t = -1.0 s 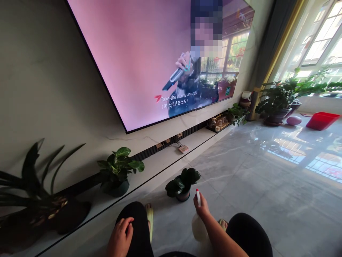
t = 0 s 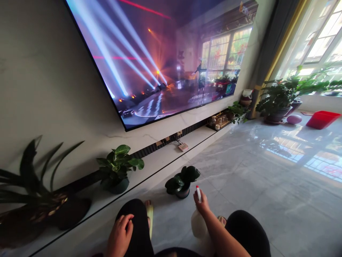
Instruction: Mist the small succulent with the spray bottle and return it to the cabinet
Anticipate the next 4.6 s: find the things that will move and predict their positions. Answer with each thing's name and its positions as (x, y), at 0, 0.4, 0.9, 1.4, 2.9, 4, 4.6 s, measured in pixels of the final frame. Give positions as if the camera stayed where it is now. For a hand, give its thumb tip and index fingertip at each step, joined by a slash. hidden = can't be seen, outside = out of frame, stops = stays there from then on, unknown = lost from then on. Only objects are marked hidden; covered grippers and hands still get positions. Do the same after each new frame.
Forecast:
right hand: (194, 192)/(195, 194) (191, 197)/(191, 195) (189, 202)/(189, 202) (189, 204)/(189, 203) (195, 195)/(197, 199) unknown

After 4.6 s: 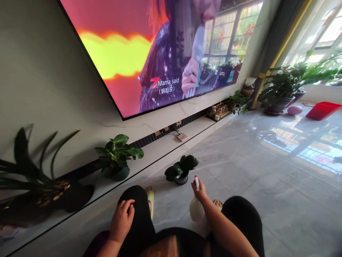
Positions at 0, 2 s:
translucent white spray bottle with red nozzle: (197, 203) (198, 210)
right hand: (192, 182)/(194, 185) (186, 196)/(186, 194)

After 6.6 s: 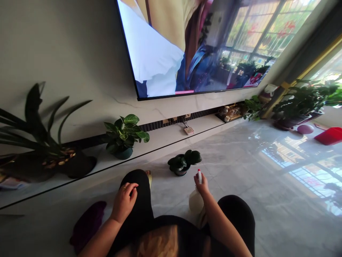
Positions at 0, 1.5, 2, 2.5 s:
translucent white spray bottle with red nozzle: (197, 196) hidden hidden (181, 181)
purple cloth: (88, 225) (88, 225) (85, 221) (104, 211)

